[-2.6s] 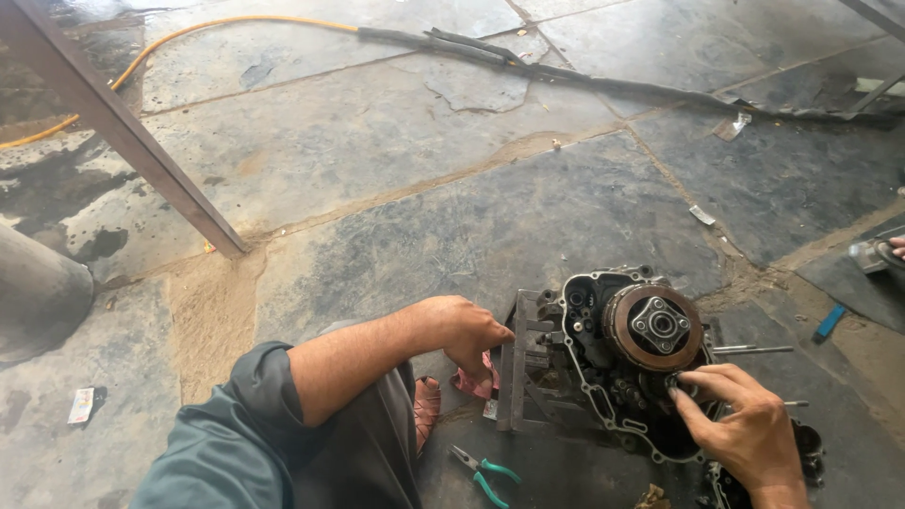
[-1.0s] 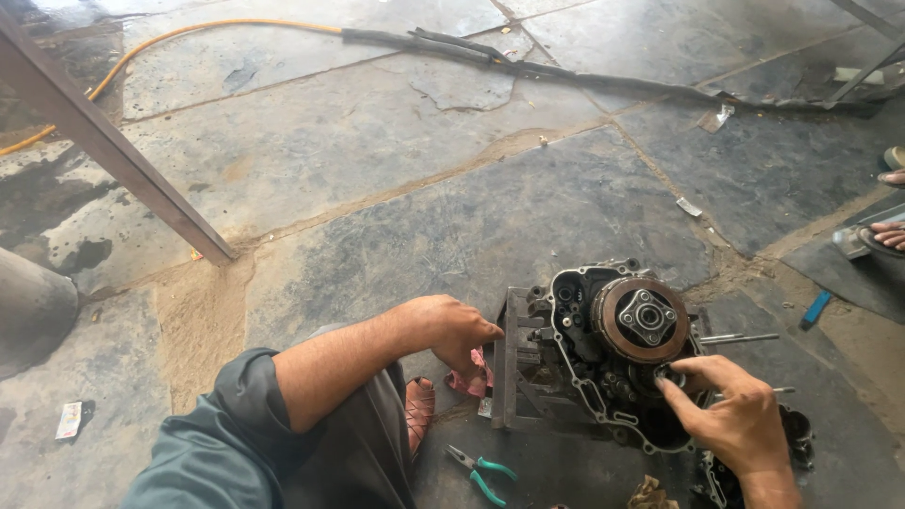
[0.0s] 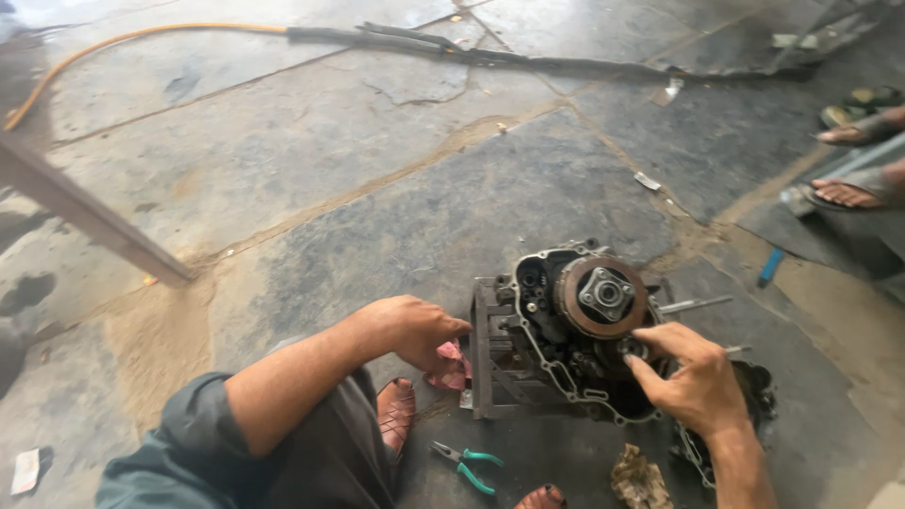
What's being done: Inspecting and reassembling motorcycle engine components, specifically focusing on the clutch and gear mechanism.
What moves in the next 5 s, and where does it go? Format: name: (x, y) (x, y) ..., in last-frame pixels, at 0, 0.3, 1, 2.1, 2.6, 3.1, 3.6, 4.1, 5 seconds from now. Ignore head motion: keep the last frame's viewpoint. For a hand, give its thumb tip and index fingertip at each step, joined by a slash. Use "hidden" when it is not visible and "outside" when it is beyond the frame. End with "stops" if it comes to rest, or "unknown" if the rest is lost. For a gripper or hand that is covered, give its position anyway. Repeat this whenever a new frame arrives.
left hand: (437, 376)/(465, 330) (437, 379)/(467, 332) (434, 381)/(464, 332) (438, 380)/(465, 331) (434, 381)/(463, 334) (432, 379)/(459, 334) (428, 379)/(459, 330) (492, 315)/(504, 230) (357, 182)/(418, 162)
right hand: (636, 360)/(640, 331) (632, 357)/(639, 330) (629, 360)/(636, 334) (635, 365)/(637, 338) (623, 360)/(635, 339) (614, 353)/(634, 336) (619, 358)/(635, 338) stops

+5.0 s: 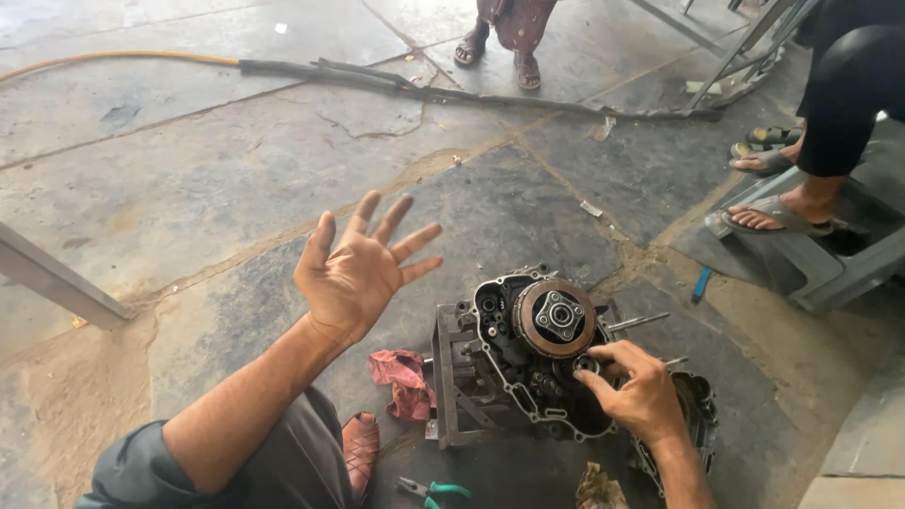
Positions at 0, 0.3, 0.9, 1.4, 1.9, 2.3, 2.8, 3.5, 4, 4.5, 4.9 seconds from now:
left hand: (326, 211)/(382, 191) (322, 244)/(310, 163) (337, 275)/(341, 173) (438, 450)/(367, 429) (373, 414)/(401, 399) (407, 415)/(433, 348) (406, 415)/(450, 336) (445, 304)/(430, 230) (419, 415)/(454, 342) (405, 410)/(433, 348) (432, 393)/(462, 299)
right hand: (581, 373)/(591, 352) (586, 376)/(589, 356) (577, 368)/(593, 362) (577, 376)/(592, 365) (579, 371)/(592, 357) (580, 381)/(592, 368) (583, 384)/(590, 369) (580, 379)/(591, 367) (581, 383)/(593, 373) (584, 381)/(587, 368) (582, 385)/(590, 361)

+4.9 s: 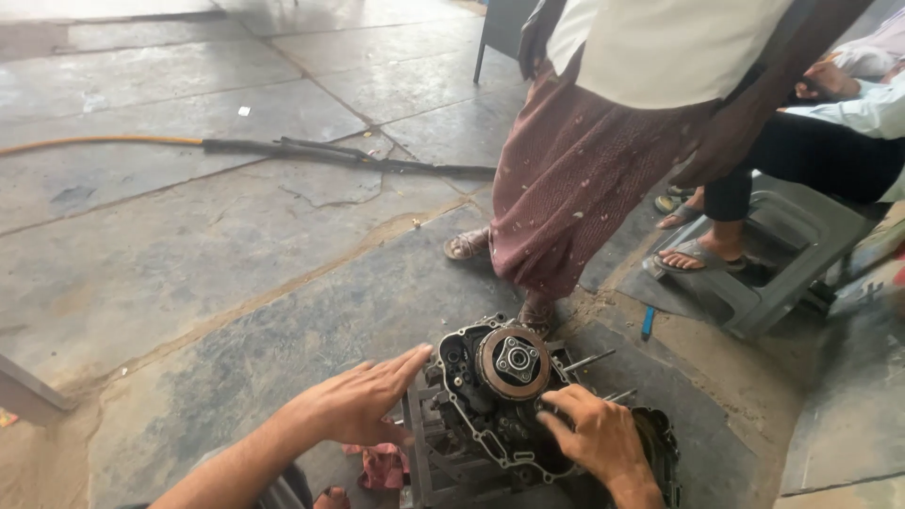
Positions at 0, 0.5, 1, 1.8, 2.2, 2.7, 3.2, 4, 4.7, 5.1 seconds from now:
left hand: (401, 441)/(424, 345) (419, 369)/(459, 314) (363, 480)/(387, 437) (381, 482)/(408, 417) (380, 485)/(407, 421) (378, 477)/(413, 399) (448, 102)/(405, 15) (378, 388)/(365, 322) (372, 428)/(384, 384) (369, 433)/(385, 392)
right hand: (543, 416)/(547, 392) (508, 388)/(543, 331) (548, 409)/(548, 393) (549, 407)/(549, 392) (543, 406)/(553, 401) (539, 412)/(548, 399) (544, 410)/(550, 399) (545, 406)/(543, 392) (548, 412)/(550, 400) (548, 412)/(553, 399)

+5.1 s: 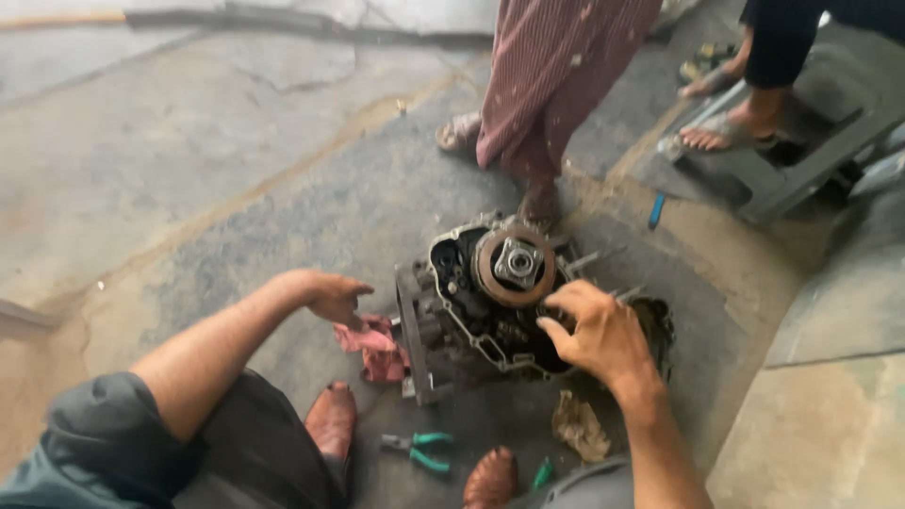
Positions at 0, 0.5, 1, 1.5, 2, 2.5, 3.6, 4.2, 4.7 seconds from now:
left hand: (360, 339)/(373, 297) (360, 332)/(367, 285) (363, 330)/(369, 286) (409, 247)/(416, 185) (469, 385)/(501, 345) (431, 343)/(440, 320) (371, 460)/(403, 405) (416, 142)/(385, 123) unknown

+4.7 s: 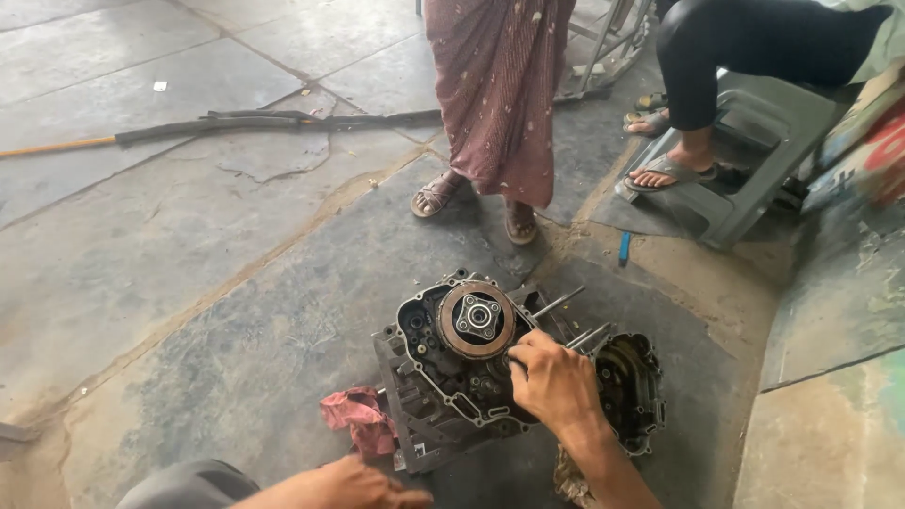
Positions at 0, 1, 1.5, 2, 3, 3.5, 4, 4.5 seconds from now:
small round metal shaft nut: (515, 358) (519, 354) (512, 358) (513, 365) (508, 380) (500, 355) (514, 360) (515, 364)
right hand: (511, 363)/(514, 354) (516, 365)/(520, 354) (515, 365)/(517, 355) (514, 365)/(518, 352) (499, 390)/(508, 372) (500, 434)/(498, 400) (519, 371)/(518, 356) (511, 371)/(516, 360)

